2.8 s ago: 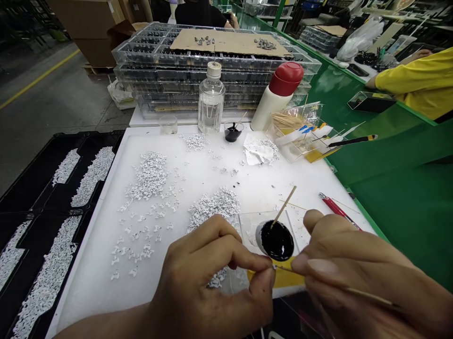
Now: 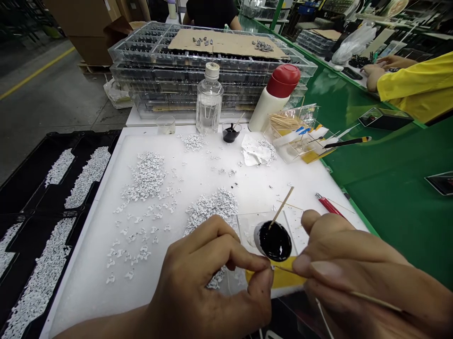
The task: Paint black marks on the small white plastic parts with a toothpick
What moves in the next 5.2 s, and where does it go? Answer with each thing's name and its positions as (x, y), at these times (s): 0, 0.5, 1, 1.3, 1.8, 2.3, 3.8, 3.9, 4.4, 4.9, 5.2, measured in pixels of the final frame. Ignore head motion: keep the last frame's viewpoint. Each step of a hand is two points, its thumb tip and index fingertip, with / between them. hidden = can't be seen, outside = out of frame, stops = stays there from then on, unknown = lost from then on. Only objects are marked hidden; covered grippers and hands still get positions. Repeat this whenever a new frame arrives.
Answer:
wooden toothpick: (337, 289) (333, 288) (330, 287) (329, 286) (330, 285) (325, 259) (331, 290) (331, 290) (331, 284) (324, 257) (319, 255)
left hand: (251, 257)/(262, 270) (251, 259)/(261, 271) (251, 254)/(260, 267) (248, 261)/(257, 274) (246, 256)/(255, 272) (246, 257)/(255, 276) (281, 264)/(268, 256) (280, 265)/(267, 257) (249, 257)/(258, 274) stops
right hand: (293, 278)/(308, 268) (286, 281)/(293, 271) (287, 271)/(299, 265) (292, 273)/(294, 271) (286, 280)/(296, 271) (296, 249)/(299, 246) (281, 313)/(303, 292) (286, 283)/(300, 275) (279, 303)/(307, 279) (292, 249)/(293, 244) (293, 248)/(293, 243)

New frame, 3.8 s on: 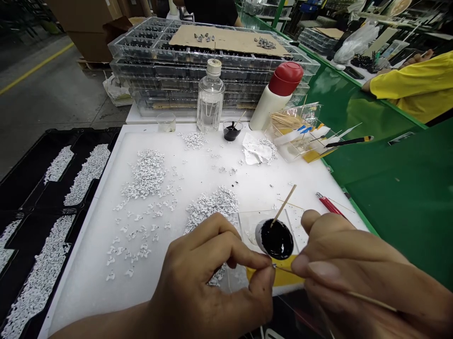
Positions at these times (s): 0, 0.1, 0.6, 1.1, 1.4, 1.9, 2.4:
wooden toothpick: (335, 288) (336, 289) (335, 282) (327, 255) (322, 253) (350, 284) (339, 293)
left hand: (283, 262)/(270, 254) (282, 263)/(270, 256) (251, 255)/(260, 272) (250, 253)/(260, 271) (251, 255)/(260, 271) (248, 254)/(257, 270) (250, 258)/(258, 274)
right hand: (284, 311)/(307, 291) (289, 281)/(304, 273) (282, 301)/(311, 277) (294, 248)/(296, 243) (295, 247)/(296, 241) (290, 276)/(304, 278) (291, 294)/(299, 274)

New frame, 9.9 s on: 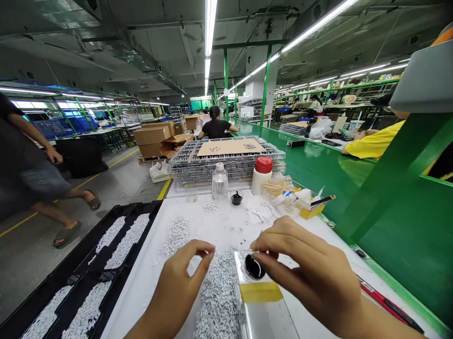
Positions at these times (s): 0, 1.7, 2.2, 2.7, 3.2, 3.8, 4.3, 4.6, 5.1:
wooden toothpick: (260, 252) hidden hidden (250, 271) (250, 264) (251, 264) (255, 264) (254, 265) (251, 271)
small white plastic part: (253, 253) (245, 275) (246, 274) (247, 273) (243, 263) (246, 269) (248, 269) (246, 269) (250, 285)
left hand: (210, 256)/(217, 256) (238, 280)/(240, 274) unknown

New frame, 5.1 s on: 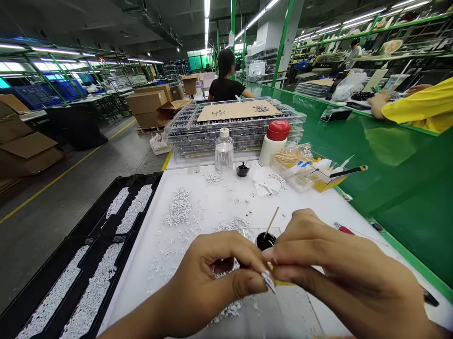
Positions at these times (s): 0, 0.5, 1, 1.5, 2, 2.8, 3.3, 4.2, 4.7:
wooden toothpick: (270, 266) (283, 317) (265, 263) (265, 268) (278, 264) (289, 268) (295, 271) (278, 268) (274, 263)
small white plastic part: (268, 281) (276, 326) (261, 264) (261, 266) (262, 263) (265, 264) (265, 262) (269, 264) (268, 265)
left hand: (276, 286)/(279, 292) (292, 318)/(268, 328) (257, 273)/(260, 266) (251, 276)/(256, 266) (253, 259)/(259, 262) (251, 257)/(259, 262) (252, 255)/(258, 260) (262, 259)/(262, 260) (268, 258)/(265, 262)
right hand: (275, 269)/(264, 261) (286, 325)/(273, 314) (278, 265)/(264, 263) (274, 269)/(262, 264) (276, 299)/(270, 266) unknown

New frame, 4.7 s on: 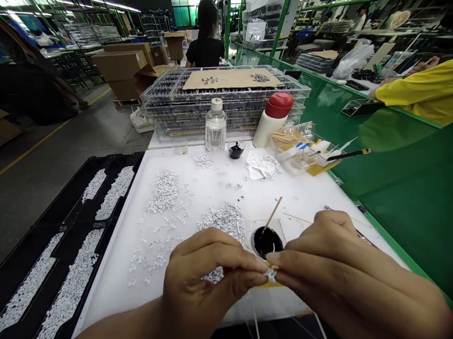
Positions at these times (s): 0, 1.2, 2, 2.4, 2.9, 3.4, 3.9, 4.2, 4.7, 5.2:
wooden toothpick: (276, 267) (272, 272) (302, 265) (320, 260) (300, 249) (296, 247) (304, 283) (291, 274) (300, 277) (309, 279)
small white plastic part: (270, 273) (265, 274) (253, 261) (259, 264) (262, 264) stops
left hand: (274, 270)/(266, 271) (246, 268)/(250, 273) (239, 256)/(243, 269) (240, 258)/(247, 267) (242, 252)/(247, 268) (245, 256)/(249, 268) (245, 261)/(248, 273) (245, 261)/(246, 272) (264, 255)/(254, 266) (246, 260)/(247, 270)
right hand: (293, 269)/(270, 266) (274, 307)/(264, 270) unknown

